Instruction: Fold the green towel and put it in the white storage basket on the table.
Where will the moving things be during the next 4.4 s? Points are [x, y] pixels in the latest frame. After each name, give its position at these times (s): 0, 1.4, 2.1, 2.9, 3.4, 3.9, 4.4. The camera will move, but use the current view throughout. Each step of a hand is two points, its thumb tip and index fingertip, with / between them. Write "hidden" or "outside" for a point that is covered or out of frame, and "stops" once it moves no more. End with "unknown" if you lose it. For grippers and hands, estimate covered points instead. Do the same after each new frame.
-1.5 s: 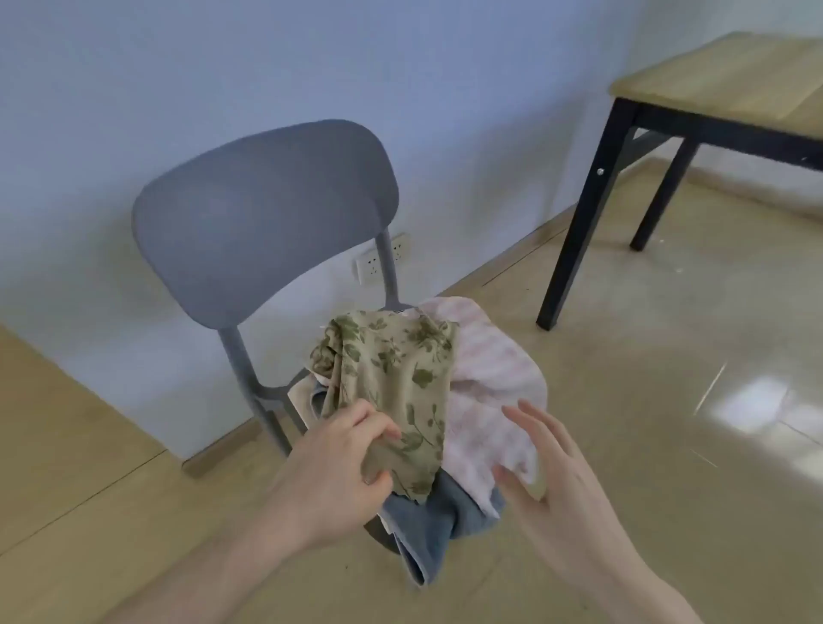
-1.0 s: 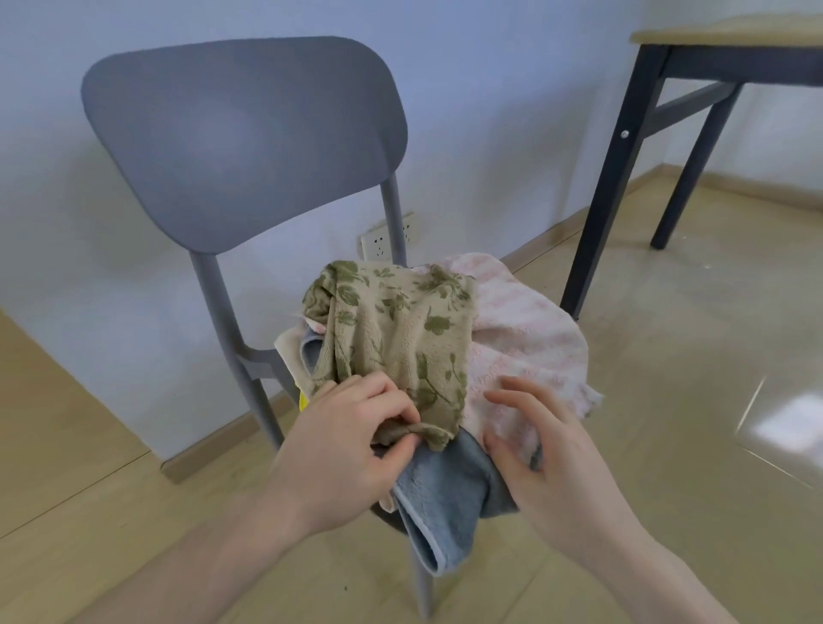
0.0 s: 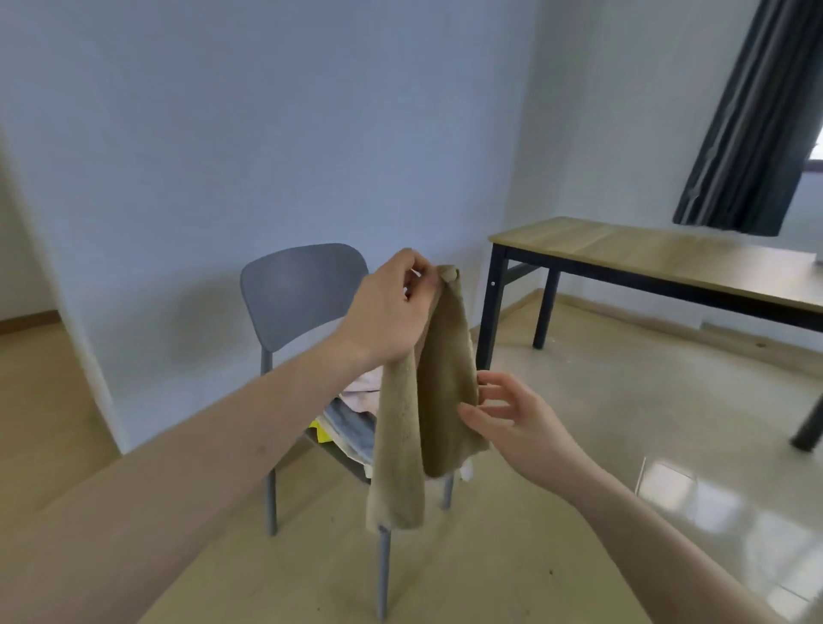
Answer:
green floral towel: [427, 392] outside outside outside outside outside outside
left hand: [436, 269]/[433, 282] [500, 587]/[497, 592] [484, 561]/[487, 569] outside outside outside outside/[468, 613]
right hand: [460, 403]/[468, 376] [597, 621]/outside [593, 598]/[586, 599] outside outside outside outside

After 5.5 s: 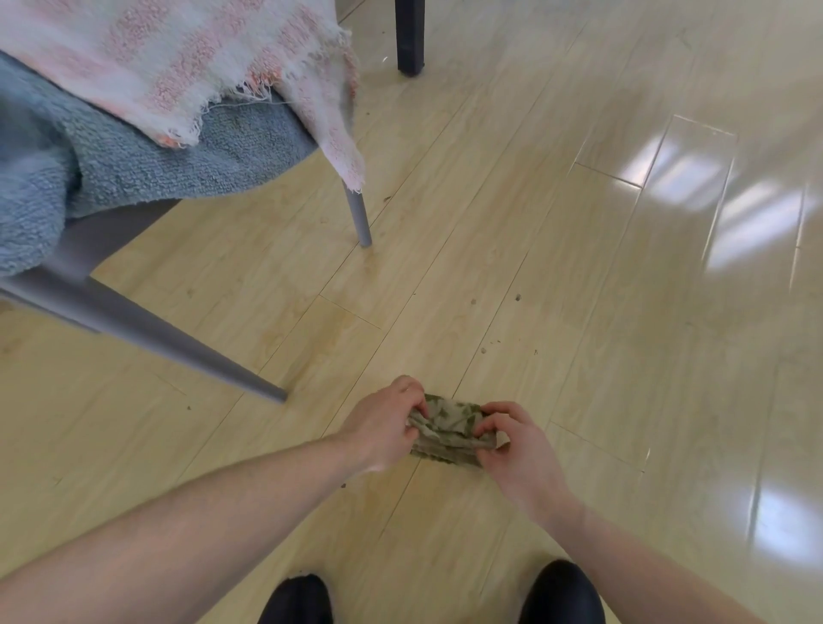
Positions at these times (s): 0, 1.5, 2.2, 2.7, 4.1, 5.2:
green floral towel: [450, 431] [594, 283] outside hidden hidden hidden
left hand: [416, 426]/[427, 413] [457, 163]/[398, 146] outside unknown
right hand: [477, 451]/[473, 440] [739, 187]/[675, 213] outside unknown

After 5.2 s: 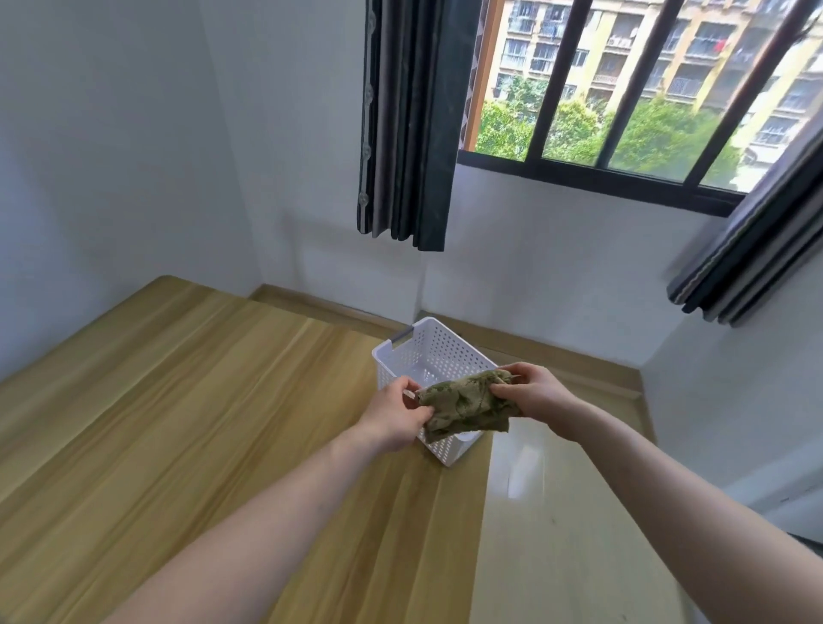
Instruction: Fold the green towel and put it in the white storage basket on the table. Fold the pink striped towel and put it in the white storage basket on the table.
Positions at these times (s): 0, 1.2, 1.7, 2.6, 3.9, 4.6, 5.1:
left hand: [433, 406]/[422, 394] [438, 417]/[436, 408] [383, 443]/[384, 437] unknown
right hand: [490, 389]/[492, 379] [485, 402]/[492, 407] [434, 390]/[424, 373] unknown

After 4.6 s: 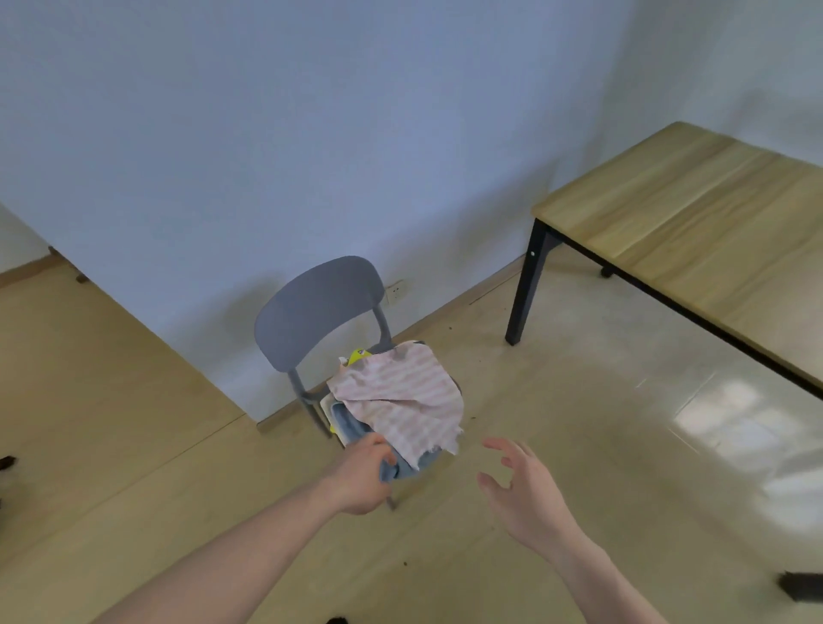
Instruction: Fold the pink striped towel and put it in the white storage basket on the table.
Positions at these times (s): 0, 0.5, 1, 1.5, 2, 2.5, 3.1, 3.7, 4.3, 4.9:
pink striped towel: [405, 396] [405, 396] [405, 397] [418, 399] [391, 366] [412, 566] [430, 610] [460, 612] [470, 600] outside
left hand: [389, 481]/[395, 466] [392, 458]/[406, 441] [402, 451]/[403, 439] [399, 413]/[397, 414] [364, 374]/[369, 367] [436, 583]/[422, 572] [444, 593]/[434, 588] [422, 544]/[417, 548] [441, 565]/[429, 569] [433, 576]/[424, 578]
right hand: [482, 475]/[480, 439] [438, 471]/[438, 450] [435, 465]/[431, 453] [438, 478]/[435, 467] [435, 507]/[441, 487] outside/[411, 599] outside outside [513, 621]/[511, 620] outside

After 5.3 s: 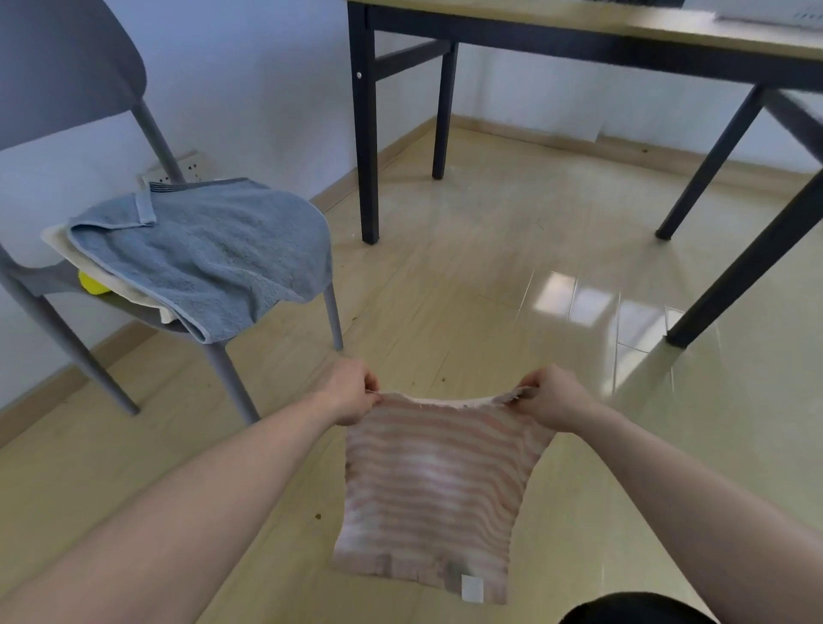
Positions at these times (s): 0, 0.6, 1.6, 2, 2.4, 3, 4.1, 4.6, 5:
pink striped towel: [435, 489] [430, 502] [430, 521] [434, 523] [468, 518] [430, 512] [423, 531] [439, 513] [452, 526]
left hand: [380, 396]/[372, 402] [383, 447]/[383, 445] [393, 554]/[405, 522] [401, 567]/[418, 527] [393, 572]/[406, 532] [382, 532]/[381, 502] [409, 487]/[404, 474] [413, 466]/[419, 465] [423, 530]/[423, 519]
right hand: [514, 401]/[513, 405] [510, 473]/[491, 471] [488, 528]/[522, 519] [491, 518]/[501, 516] [525, 494]/[526, 491] [431, 501]/[435, 469] [452, 490]/[449, 489] [472, 478]/[461, 475] [484, 539]/[473, 530]

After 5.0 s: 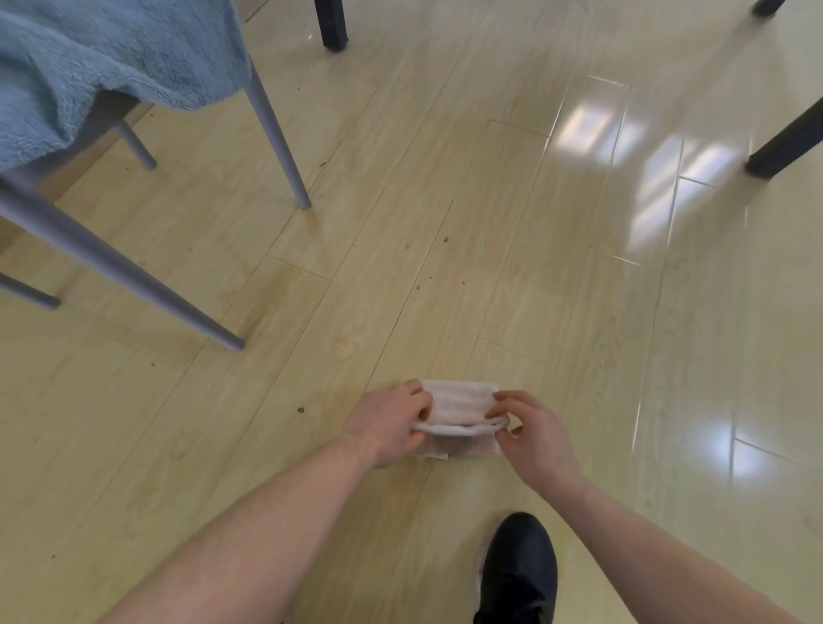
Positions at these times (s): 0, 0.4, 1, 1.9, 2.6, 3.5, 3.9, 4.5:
pink striped towel: [459, 418] [450, 421] [443, 362] [247, 72] outside hidden hidden hidden
left hand: [423, 425]/[423, 413] [409, 414]/[389, 392] [403, 366]/[393, 359] outside outside unknown
right hand: [499, 429]/[485, 422] [490, 422]/[499, 413] [483, 365]/[482, 355] [422, 80]/outside [431, 3]/outside unknown

